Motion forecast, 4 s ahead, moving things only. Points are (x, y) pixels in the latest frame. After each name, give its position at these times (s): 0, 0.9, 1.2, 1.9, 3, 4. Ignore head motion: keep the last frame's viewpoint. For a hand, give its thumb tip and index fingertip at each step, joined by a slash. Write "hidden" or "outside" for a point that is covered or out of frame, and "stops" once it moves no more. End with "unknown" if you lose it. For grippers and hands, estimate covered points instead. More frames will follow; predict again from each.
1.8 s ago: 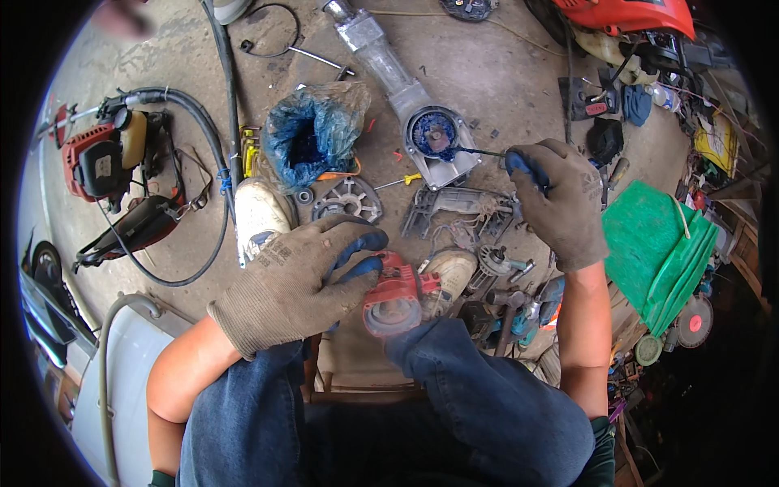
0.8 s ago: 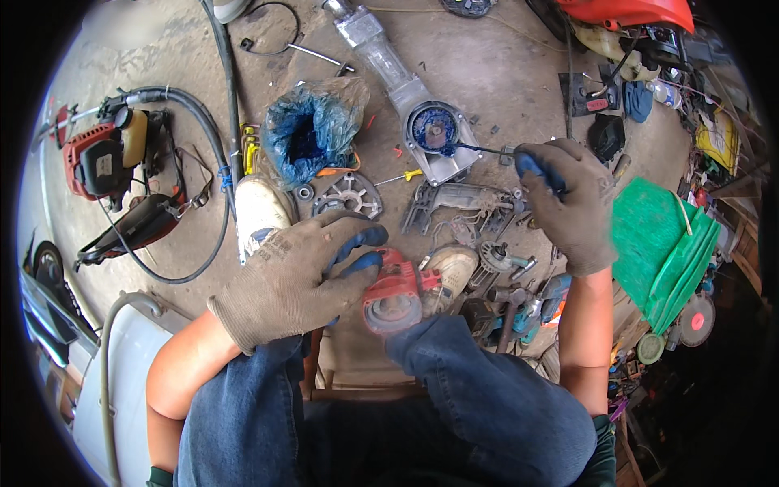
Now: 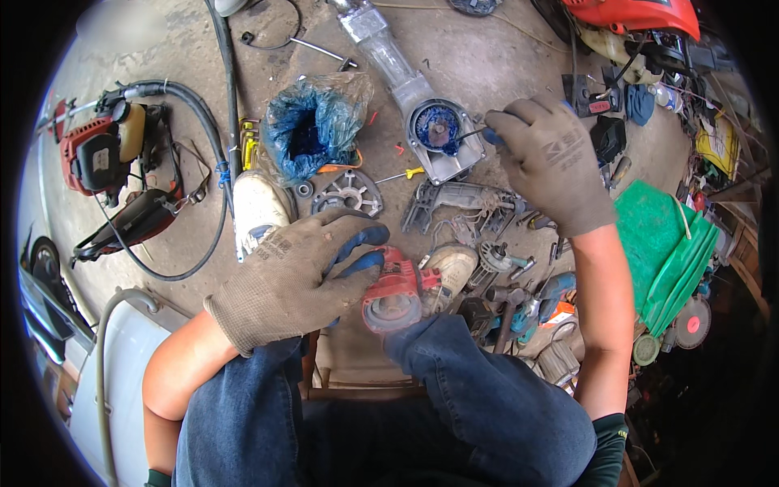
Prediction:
grease-coated screwdriver: (480, 130) (489, 120) (507, 117) (495, 146) (495, 150) (492, 185)
right hand: (507, 146)/(496, 122) (511, 124)/(512, 106) (537, 119)/(534, 112) (524, 152)/(513, 143) (528, 154)/(519, 148) (526, 222)/(510, 199)

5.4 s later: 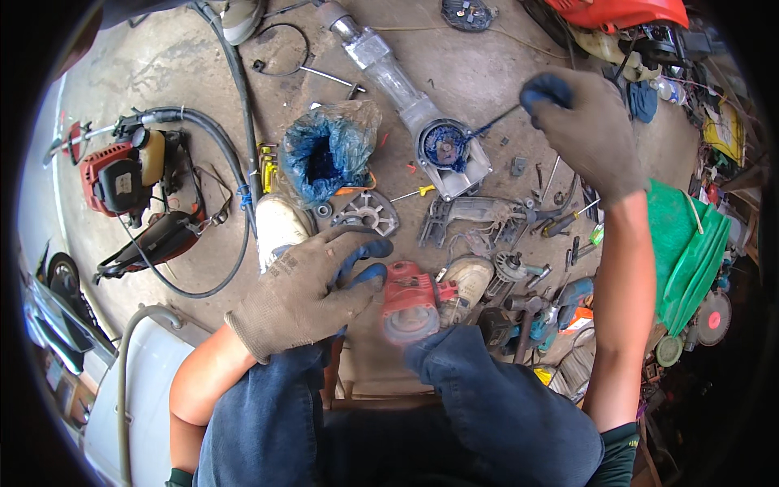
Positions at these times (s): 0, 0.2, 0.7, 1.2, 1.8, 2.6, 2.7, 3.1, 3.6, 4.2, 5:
grease-coated screwdriver: (509, 112) (517, 133) (526, 163) (352, 160) (391, 148) (413, 124) (412, 116) (415, 116) (432, 112) (432, 122) (437, 110)
blue grease tub wrapped in plastic bag: (329, 152) (329, 152) (329, 152) (334, 148) (357, 146) (373, 133) stops
left hand: (369, 281)/(378, 244) (336, 262)/(347, 226) (302, 222)/(262, 138) (329, 198)/(299, 112) (348, 186)/(319, 104) (350, 171)/(340, 88) (351, 171)/(341, 88) (349, 166)/(343, 85) (341, 169)/(344, 83) stops
right hand: (539, 97)/(535, 91) (555, 131)/(544, 125) (558, 177)/(548, 163) (362, 173)/(361, 148) (414, 168)/(406, 133) (426, 135)/(423, 109) (432, 129)/(427, 106) (433, 125)/(429, 103) (457, 110)/(452, 108) (461, 137)/(442, 105) (464, 111)/(456, 107)

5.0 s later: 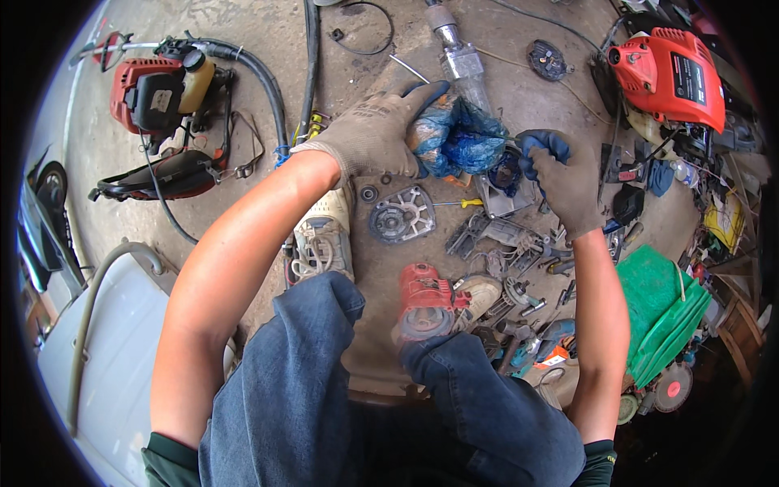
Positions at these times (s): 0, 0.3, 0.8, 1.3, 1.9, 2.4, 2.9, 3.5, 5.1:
grease-coated screwdriver: (508, 139) (510, 133) (507, 139) (504, 148) (497, 163) (509, 154) (524, 157) (532, 178) (547, 184)
blue grease tub wrapped in plastic bag: (459, 138) (460, 137) (463, 138) (460, 139) (458, 142) (456, 141) (447, 137) (427, 133) (413, 132)
left hand: (408, 162)/(442, 86) (408, 160)/(443, 85) (407, 160)/(447, 86) (406, 162)/(446, 86) (404, 158)/(449, 85) (403, 159)/(445, 88) (400, 166)/(428, 84) (389, 166)/(407, 84) (321, 188)/(310, 111)
right hand: (532, 148)/(523, 142) (530, 146)/(524, 134) (525, 151)/(522, 137) (523, 157)/(515, 151) (515, 175)/(512, 164) (533, 163)/(523, 161) (551, 171)/(540, 165) (565, 201)/(555, 192) (569, 183)/(556, 173)

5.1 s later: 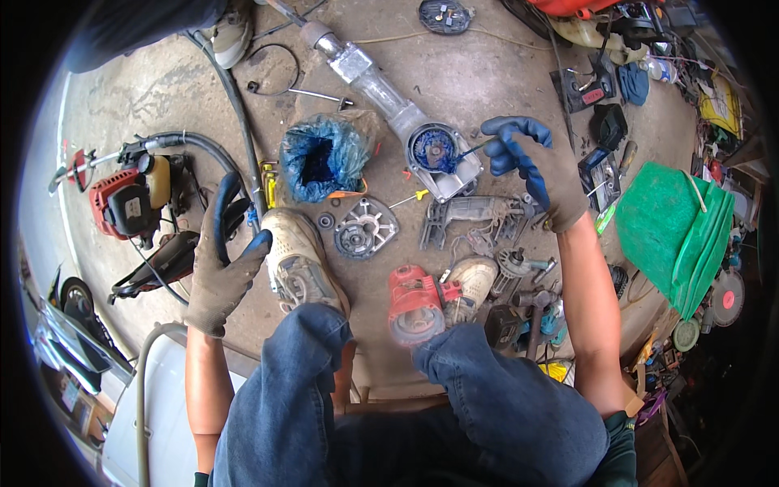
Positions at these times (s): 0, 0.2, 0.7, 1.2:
grease-coated screwdriver: (483, 145) (482, 144) (467, 147) (479, 143)
left hand: (265, 241)/(229, 181) (266, 243)/(232, 183) (275, 246)/(242, 184) (273, 251)/(244, 187)
right hand: (507, 133)/(489, 129) (508, 134)/(492, 128) (487, 129)/(481, 127) (508, 159)/(495, 133)

